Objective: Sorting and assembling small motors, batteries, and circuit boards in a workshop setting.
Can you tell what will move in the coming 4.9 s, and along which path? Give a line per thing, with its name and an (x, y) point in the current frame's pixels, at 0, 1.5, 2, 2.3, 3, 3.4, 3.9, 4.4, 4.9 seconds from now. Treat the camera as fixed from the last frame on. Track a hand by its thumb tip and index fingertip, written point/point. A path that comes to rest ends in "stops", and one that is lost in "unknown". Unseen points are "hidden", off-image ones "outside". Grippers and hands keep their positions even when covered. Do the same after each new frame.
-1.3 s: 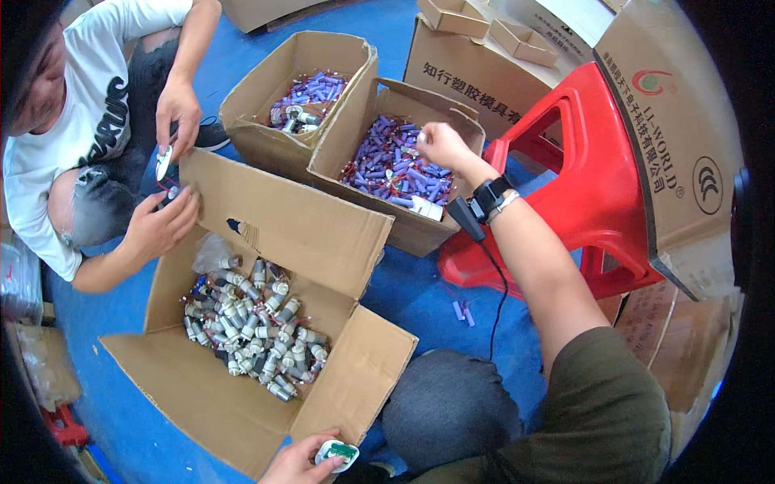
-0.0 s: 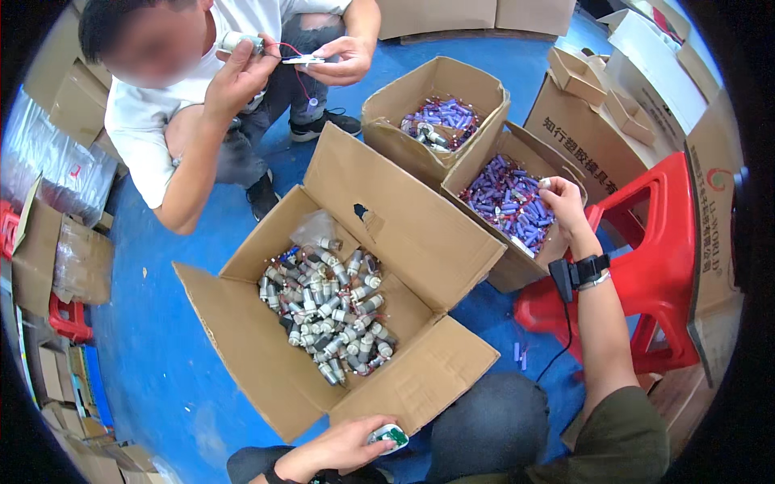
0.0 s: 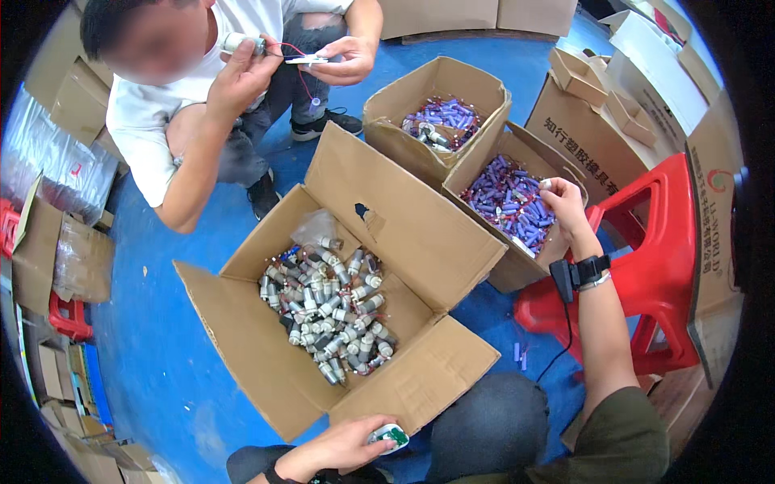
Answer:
white oval plate with green circuit board: (387, 438) (417, 338) (461, 279) (479, 252) (505, 208) (491, 167) (519, 169) (502, 173) (472, 198)
purple battery with wire lead: hidden hidden hidden hidden (523, 201) (517, 169) (537, 191) (530, 186) (492, 201)
purple battery with wire lead: hidden hidden hidden hidden (539, 203) (554, 199) (547, 192) (541, 199) (555, 190)
large cardboard box of small motors: (329, 296) (342, 292) (373, 279) stops
left hand: (396, 445)/(396, 423) (413, 329)/(426, 312) (536, 241)/(517, 225) (534, 231)/(526, 236) (532, 175)/(530, 182) (515, 124)/(516, 136) (550, 131)/(550, 143) (535, 139)/(534, 152) (499, 170)/(495, 180)
right hand: (541, 194)/(539, 189) (568, 165)/(567, 155) (583, 191)/(582, 179) (581, 192)/(582, 183) (576, 208)/(580, 203) (604, 206)/(607, 208) (555, 202)/(559, 202) (514, 205)/(515, 198) (548, 192)/(546, 188)

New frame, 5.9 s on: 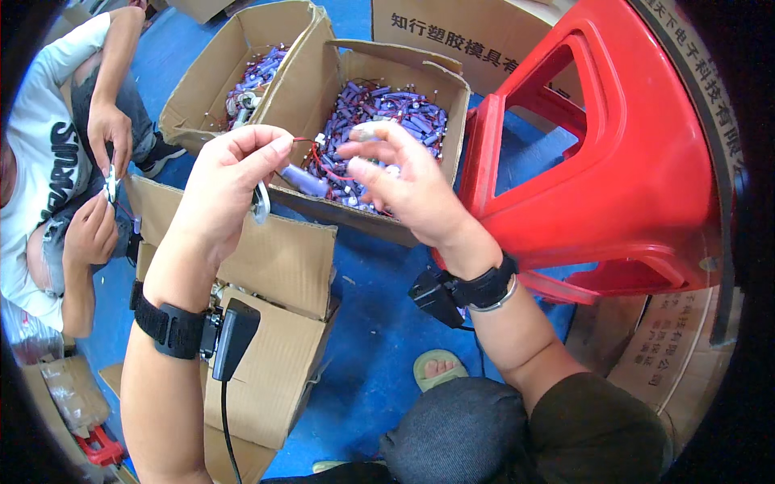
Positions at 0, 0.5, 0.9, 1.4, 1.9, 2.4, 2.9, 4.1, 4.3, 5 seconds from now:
white oval plate with green circuit board: (260, 202) (275, 222) (263, 201) hidden hidden hidden (222, 424) (263, 389) (268, 402) (265, 417)
purple battery with wire lead: (304, 181) (298, 219) (306, 175) (352, 240) (299, 283) hidden hidden (252, 386) (250, 390) (254, 395)
large cardboard box of small motors: (230, 317) (230, 317) (230, 317) (230, 317) (226, 336) (236, 328) (227, 354) stops
left hand: (290, 141)/(293, 144) (312, 176)/(311, 171) (281, 125)/(297, 133) (185, 308)/(177, 290) outside/(331, 465) (349, 456)/(356, 434) (201, 411)/(211, 403) (275, 388)/(270, 367) (265, 386)/(272, 374) (242, 383)/(264, 388)
right hand: (343, 159)/(346, 135) (365, 139)/(359, 147) (328, 159)/(326, 141) (362, 173)/(341, 171) (320, 207)/(288, 166) (213, 365)/(209, 361) (227, 418)/(226, 410) (216, 339)/(216, 347) (213, 341)/(214, 343) (216, 305)/(216, 311)

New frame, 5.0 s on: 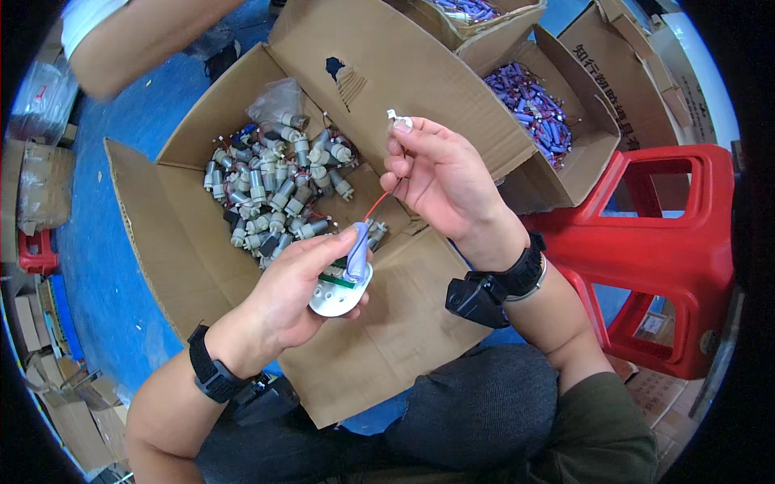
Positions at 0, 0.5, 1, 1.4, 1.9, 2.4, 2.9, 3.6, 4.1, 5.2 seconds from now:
white oval plate with green circuit board: (340, 288) (311, 207) (324, 198) (326, 203) (325, 206) (326, 209) (327, 213) (328, 211) (327, 203) (320, 206)
purple battery with wire lead: (357, 252) (379, 225) (403, 196) (423, 171) hidden hidden hidden hidden hidden (385, 251)
left hand: (346, 231)/(363, 252) (298, 197)/(303, 172) (304, 206)/(314, 179) (309, 216)/(314, 183) (312, 223)/(315, 188) (309, 227)/(318, 207) (312, 227)/(321, 201) (314, 226)/(325, 203) (303, 214)/(323, 194) (290, 210)/(307, 204)
right hand: (404, 127)/(399, 133) (351, 227)/(356, 217) (359, 223)/(365, 216) (370, 232)/(367, 223) (361, 236)/(365, 226) unknown

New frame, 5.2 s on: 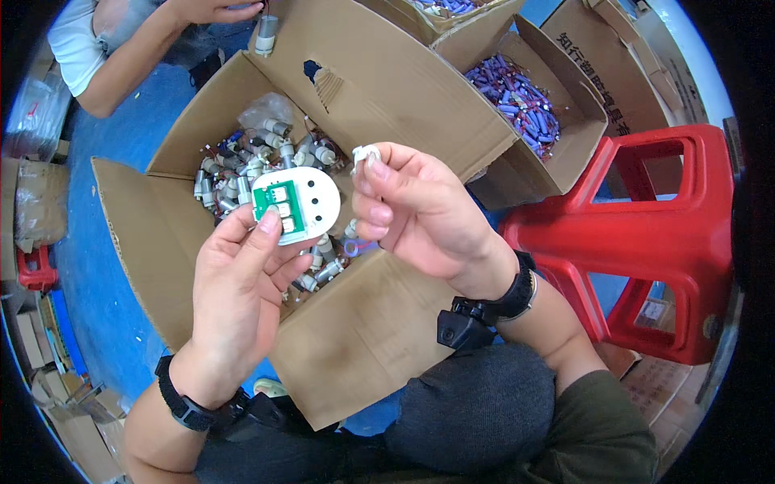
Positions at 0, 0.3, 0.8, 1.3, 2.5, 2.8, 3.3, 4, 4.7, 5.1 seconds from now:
white oval plate with green circuit board: (295, 206) (296, 216) (287, 239) (326, 284) (326, 291) (340, 283) (330, 266) (385, 305) (376, 292) (308, 225)
purple battery with wire lead: (357, 247) (356, 235) (546, 219) (480, 264) (466, 256) (466, 256) (466, 256) hidden hidden hidden
purple battery with wire lead: hidden hidden hidden hidden hidden (532, 43) (479, 163) (401, 242) (349, 245) (371, 258)
left hand: (265, 211)/(283, 204) (267, 218)/(282, 212) (266, 246)/(280, 235) (307, 276)/(317, 274) (310, 287)/(316, 287) (322, 278)/(329, 279) (304, 262)/(316, 258) (354, 291)/(380, 273) (359, 307)/(364, 282) (282, 238)/(296, 226)
right hand: (377, 161)/(362, 171) (413, 132)/(392, 142) (568, 178)/(550, 172) (487, 247)/(492, 244) (521, 91)/(520, 89) (556, 35)/(553, 34) (484, 53)/(475, 63) (440, 101)/(429, 111) (471, 103)/(458, 128) (346, 234)/(351, 227)

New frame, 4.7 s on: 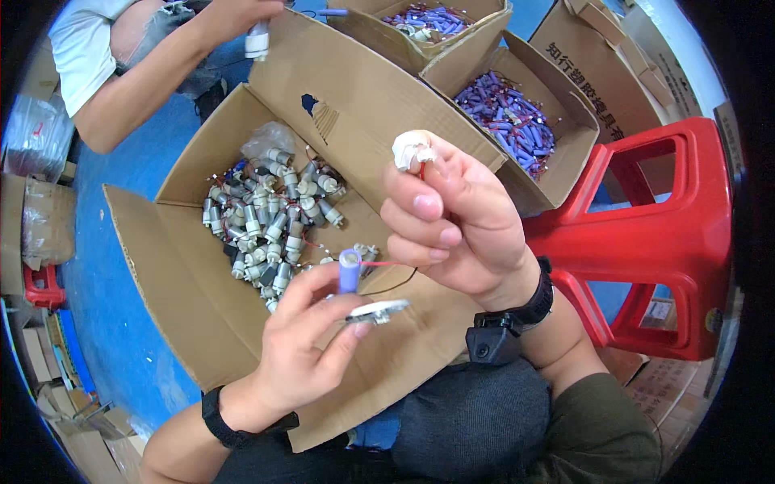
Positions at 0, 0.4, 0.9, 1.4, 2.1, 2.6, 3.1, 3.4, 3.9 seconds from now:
white oval plate with green circuit board: (377, 312) (314, 255) (311, 253) (314, 266) (312, 256) (315, 251) (316, 257) (317, 251) (320, 258)
purple battery with wire lead: (349, 272) (368, 283) hidden hidden hidden hidden hidden hidden hidden
left hand: (362, 326)/(366, 303) (291, 267)/(303, 255) (300, 273)/(308, 257) (316, 293)/(310, 251) (297, 277)/(294, 236) (310, 289)/(303, 242) (312, 293)/(285, 230) (315, 287)/(289, 232) (315, 293)/(310, 254)
right hand: (444, 146)/(432, 170) (346, 262)/(350, 256) (355, 264)/(353, 253) (354, 272)/(357, 258) (362, 278)/(359, 273) (367, 278)/(360, 272) (374, 277)/(361, 270) (373, 279)/(362, 267) (367, 304)/(379, 290)

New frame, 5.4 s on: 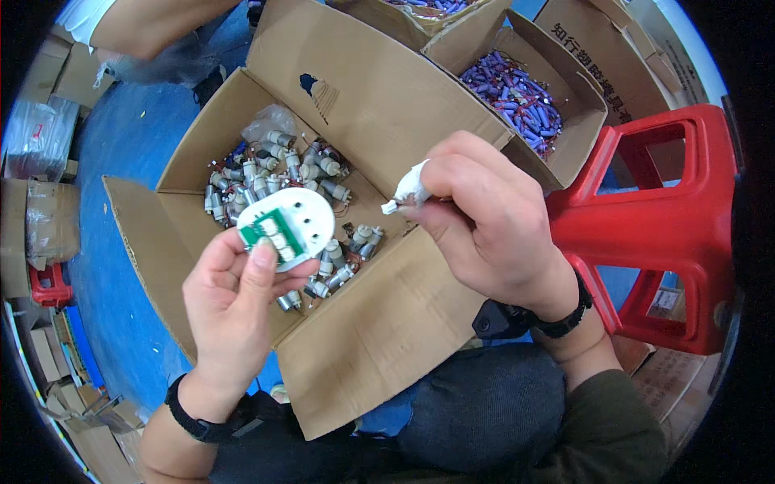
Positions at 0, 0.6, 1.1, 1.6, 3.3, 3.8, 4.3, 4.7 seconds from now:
white oval plate with green circuit board: (286, 227) (351, 285) (372, 319) (370, 326) (377, 337) (391, 317) (380, 312) (340, 272)
purple battery with wire lead: hidden (479, 254) (479, 254) (461, 256) (488, 260) stops
purple battery with wire lead: hidden hidden hidden hidden hidden hidden outside (461, 163)
left hand: (263, 245)/(275, 228) (334, 285)/(338, 273) (361, 313)/(365, 310) (360, 320)/(362, 318) (363, 336)/(364, 331) (367, 318)/(368, 315) (364, 315)/(367, 310) (320, 276)/(327, 268)
right hand: (419, 207)/(426, 197) (507, 225)/(509, 221) (495, 245)/(496, 235) (471, 263)/(467, 261) (537, 88)/(535, 82) (504, 100)/(509, 102) outside (427, 82)/(393, 86)

